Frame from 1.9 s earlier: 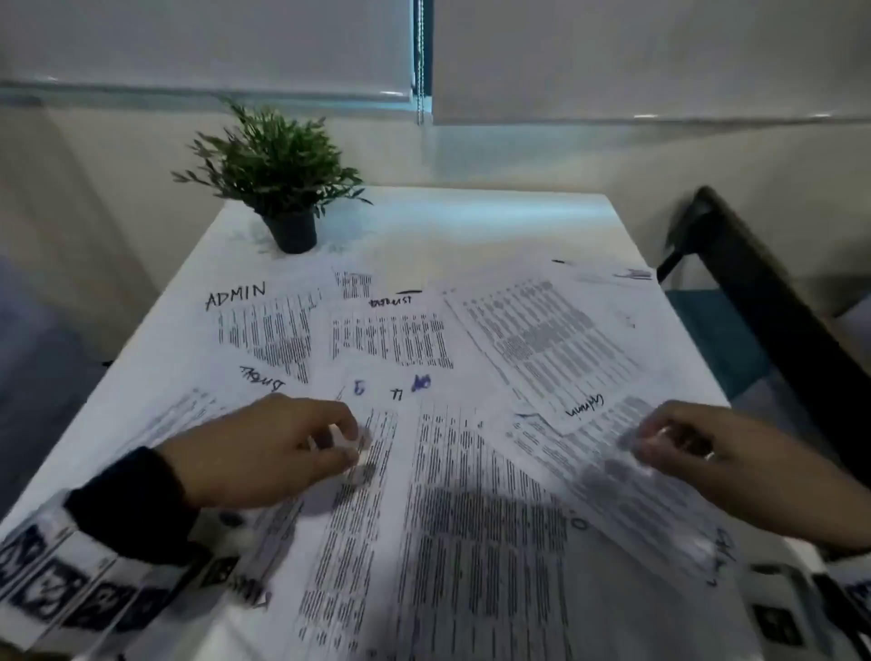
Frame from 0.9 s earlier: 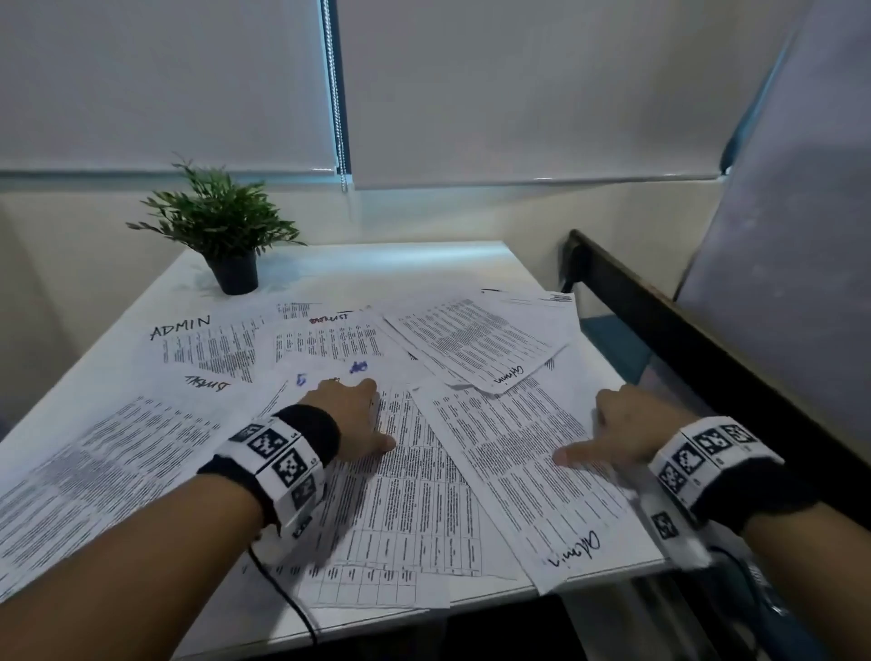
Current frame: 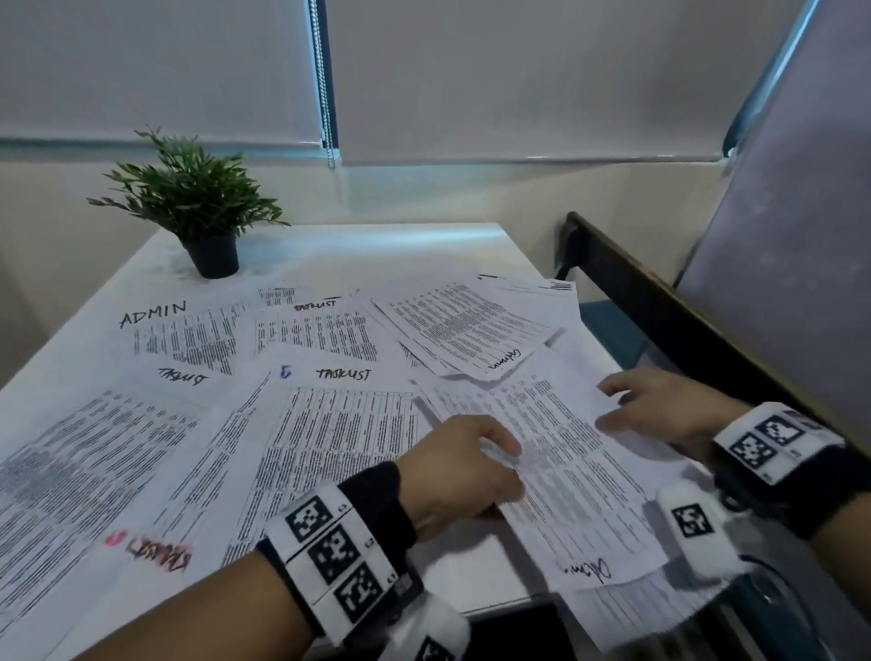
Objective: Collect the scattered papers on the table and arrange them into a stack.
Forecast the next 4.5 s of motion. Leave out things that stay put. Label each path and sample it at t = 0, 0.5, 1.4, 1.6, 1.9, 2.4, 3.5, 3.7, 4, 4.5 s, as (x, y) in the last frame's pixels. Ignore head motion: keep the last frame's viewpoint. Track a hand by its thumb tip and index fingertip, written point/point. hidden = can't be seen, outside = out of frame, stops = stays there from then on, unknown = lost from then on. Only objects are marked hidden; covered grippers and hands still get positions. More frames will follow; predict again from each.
printed sheet marked Admin: (551, 470) (611, 577) stops
printed sheet marked Admin: (463, 324) (463, 324) (464, 320) (474, 305) (500, 294) (564, 434) (542, 541) stops
Tasklist sheets with blue mark: (333, 450) (333, 450) (333, 450) (333, 450) (333, 450) (333, 450) (319, 480) (294, 451) (284, 358) (460, 395)
left hand: (521, 496)/(517, 461) (421, 354)/(416, 363) (427, 322)/(419, 301) (429, 319)/(413, 298) (416, 275)/(378, 260) (474, 403)/(470, 376) (291, 434)/(274, 349) (248, 408)/(274, 357) (213, 332)/(189, 241) (288, 353)/(296, 325)
right hand: (596, 428)/(593, 414) (600, 377)/(621, 365) (505, 328)/(527, 318) (522, 294)/(524, 296) (546, 266)/(550, 255) (636, 428)/(642, 420) (346, 474)/(381, 433) (344, 448)/(372, 416) (334, 369)/(401, 335) (521, 354)/(516, 341)

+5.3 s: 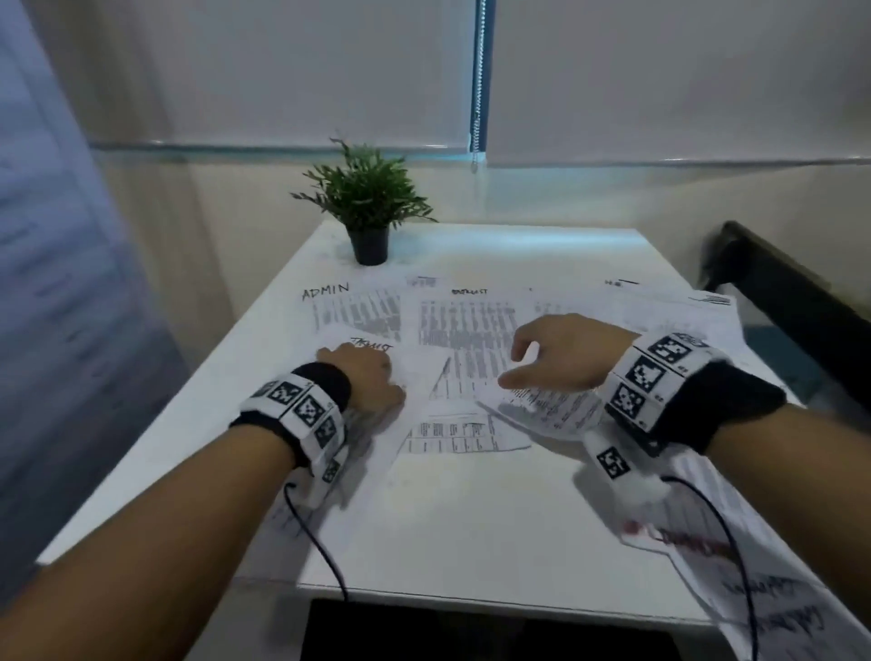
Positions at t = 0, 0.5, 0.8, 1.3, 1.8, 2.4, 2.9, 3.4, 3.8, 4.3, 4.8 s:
Tasklist sheets with blue mark: (565, 406) (577, 366) (597, 390) (662, 412) (677, 441) stops
printed sheet marked Tasklist: (357, 429) (355, 434) (321, 390) (321, 390) (321, 390) (321, 390) (337, 433) (436, 330) (474, 339) (474, 326) (444, 223)
left hand: (406, 388)/(386, 374) (394, 388)/(389, 378) (516, 344)/(511, 320) (569, 383)/(572, 366) (588, 402)/(583, 385) (360, 357)/(348, 337) (314, 427)/(299, 340) (374, 330)/(381, 304) (435, 331)/(411, 309) (424, 308)/(429, 282) (427, 198)/(425, 141)
right hand: (495, 373)/(514, 362) (518, 435)/(533, 410) (633, 365)/(677, 374) (727, 392)/(734, 345) (816, 439)/(824, 394) (479, 381)/(502, 387) (382, 415)/(414, 385) (514, 310)/(515, 285) (514, 338)/(549, 311) (507, 318)/(539, 296) (541, 233)/(532, 288)

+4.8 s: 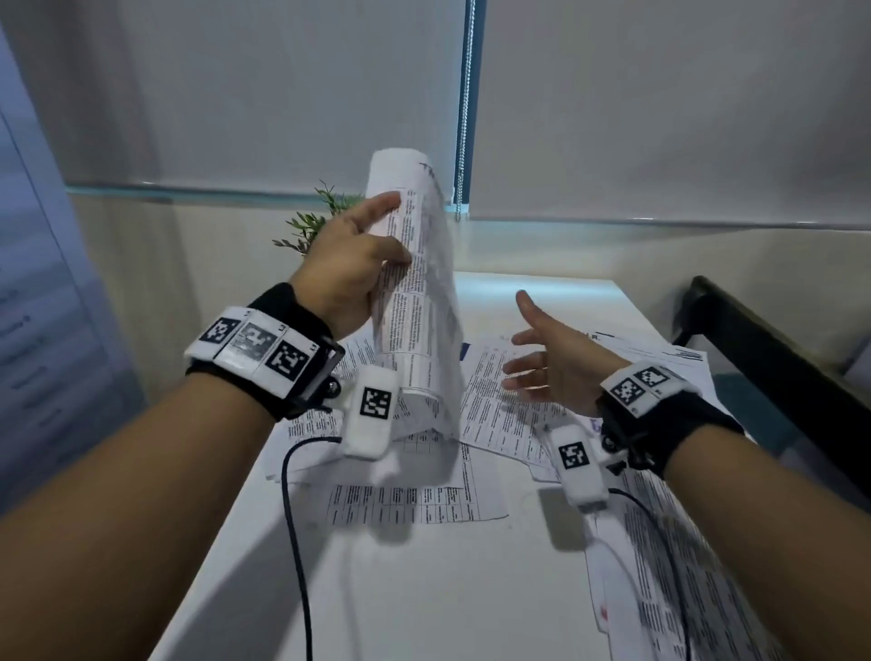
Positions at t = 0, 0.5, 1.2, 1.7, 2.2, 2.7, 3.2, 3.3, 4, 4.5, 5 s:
printed sheet marked Tasklist: (415, 293) (712, 491) (596, 457) (596, 457) (596, 457) (596, 457) (596, 457) (596, 457) (596, 457) hidden hidden
sheets marked ADMIN in capitals: (347, 361) (347, 361) (355, 386) (334, 405) (346, 411) (367, 411) (369, 410) (351, 370) (542, 347) (659, 493) (652, 489)
sheet with red HR heading: (501, 402) (501, 402) (501, 402) (501, 402) (501, 402) (501, 402) (501, 402) (501, 402) (501, 402) (501, 402) (515, 373)
left hand: (401, 261)/(401, 205) (576, 436)/(572, 390) (343, 391)/(314, 385) (304, 468)/(293, 427) (339, 437)/(298, 401) (372, 432)/(322, 388) (316, 413)/(317, 340) (307, 374)/(336, 326) (490, 362)/(478, 309) (552, 430)/(551, 399) (495, 415)/(473, 398)
right hand: (514, 296)/(507, 346) (708, 428)/(718, 428) (533, 385)/(559, 380) (422, 445)/(437, 396) (412, 450)/(437, 439) (385, 433)/(419, 423) (418, 436)/(428, 409) (414, 420)/(436, 392) (611, 366)/(608, 361) (753, 513)/(788, 513) (612, 458)/(634, 430)

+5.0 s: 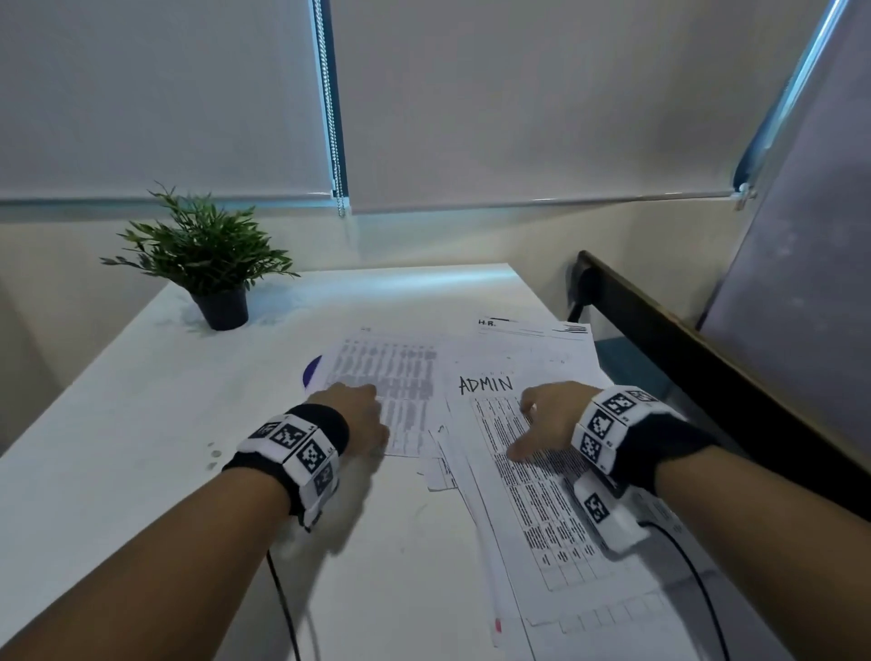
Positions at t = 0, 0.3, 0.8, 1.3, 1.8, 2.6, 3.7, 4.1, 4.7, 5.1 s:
sheet with red HR heading: (384, 388) (352, 381) (403, 371) (456, 336) (476, 312) (474, 158) (530, 436) (455, 425) (452, 425) (442, 410)
sheets with black H.R. heading: (533, 348) (533, 348) (524, 344) (519, 326) (501, 271) (513, 113) hidden hidden hidden hidden
left hand: (389, 426)/(368, 410) (366, 421)/(347, 397) (414, 384)/(380, 371) (446, 374)/(398, 329) (421, 378)/(394, 348) (382, 149)/(385, 140) (507, 427)/(459, 400) (417, 425)/(372, 388) (420, 416)/(376, 364) (405, 407)/(335, 336)
right hand: (507, 451)/(528, 417) (517, 383)/(548, 379) (552, 350)/(577, 352) (521, 340)/(548, 347) (522, 331)/(528, 334) (555, 149)/(557, 141) (551, 470)/(594, 458) (497, 434)/(541, 434) (509, 454)/(522, 430) (498, 447)/(517, 422)

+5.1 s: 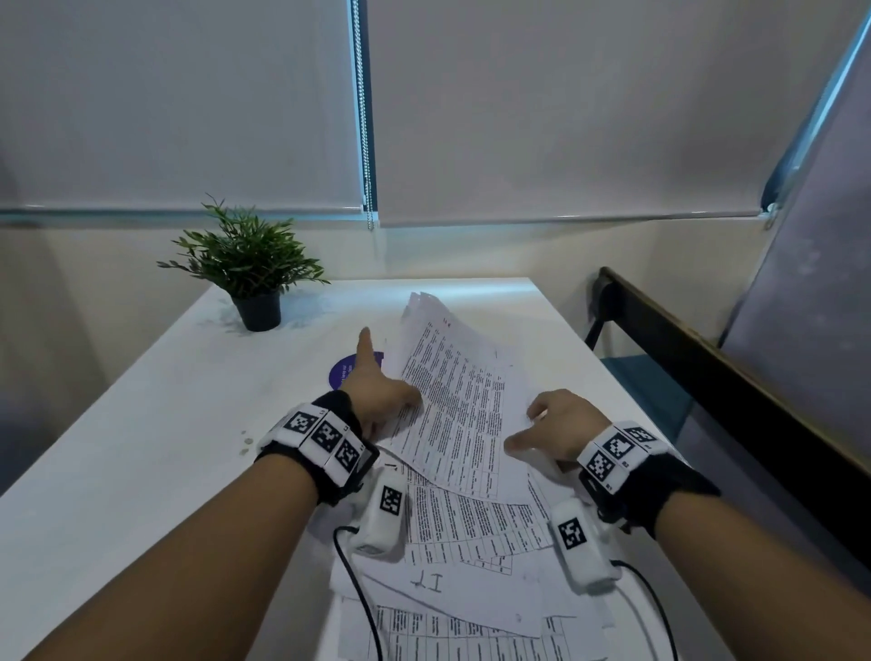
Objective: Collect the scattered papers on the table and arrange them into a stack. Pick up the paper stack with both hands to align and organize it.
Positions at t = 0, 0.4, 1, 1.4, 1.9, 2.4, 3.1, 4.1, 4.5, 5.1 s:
sheet with red HR heading: (456, 405) (449, 402) (449, 281) (450, 297) (458, 272) (446, 310) (437, 297) (435, 342) (428, 351) (434, 341)
sheets with black H.R. heading: hidden hidden hidden hidden (483, 179) (461, 236) (455, 173) (452, 197) (450, 232) (443, 192)
left hand: (422, 405)/(359, 337) (408, 410)/(404, 391) (384, 326)/(382, 296) (387, 324)/(380, 286) (392, 288)/(349, 242) (395, 309)/(372, 277) (391, 272)/(342, 243) (387, 290)/(354, 259) (382, 273)/(336, 234) (379, 258)/(350, 239)
right hand: (510, 447)/(529, 425) (488, 429)/(543, 444) (498, 325)/(507, 317) (506, 319)/(509, 298) (493, 308)/(508, 286) (495, 317)/(506, 295) (478, 286)/(489, 276) (479, 305)/(489, 293) (471, 308)/(481, 292) (474, 288)/(479, 280)

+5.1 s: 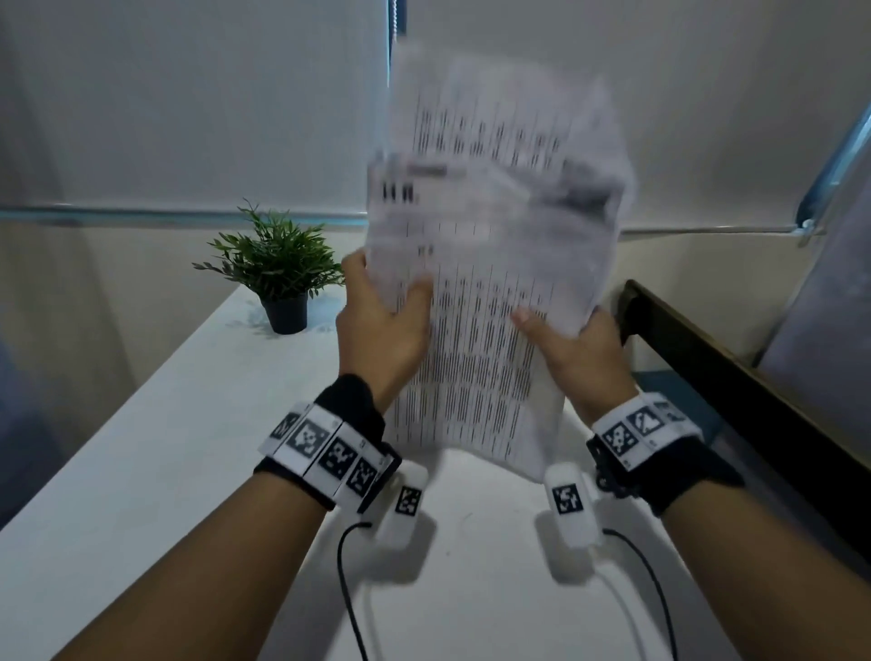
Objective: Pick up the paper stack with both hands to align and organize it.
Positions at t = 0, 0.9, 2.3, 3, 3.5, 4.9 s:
sheet with red HR heading: (474, 354) (469, 370) (431, 502) (431, 494) (455, 431) (521, 426)
left hand: (422, 269)/(392, 249) (427, 316)/(404, 291) (406, 424)/(410, 396) (409, 420)/(412, 387) (389, 372)/(391, 347) (453, 386)/(438, 371)
right hand: (516, 302)/(520, 295) (526, 315)/(524, 308) (557, 391)/(554, 390) (562, 389)/(543, 379) (505, 373)/(504, 373) (495, 363)/(513, 349)

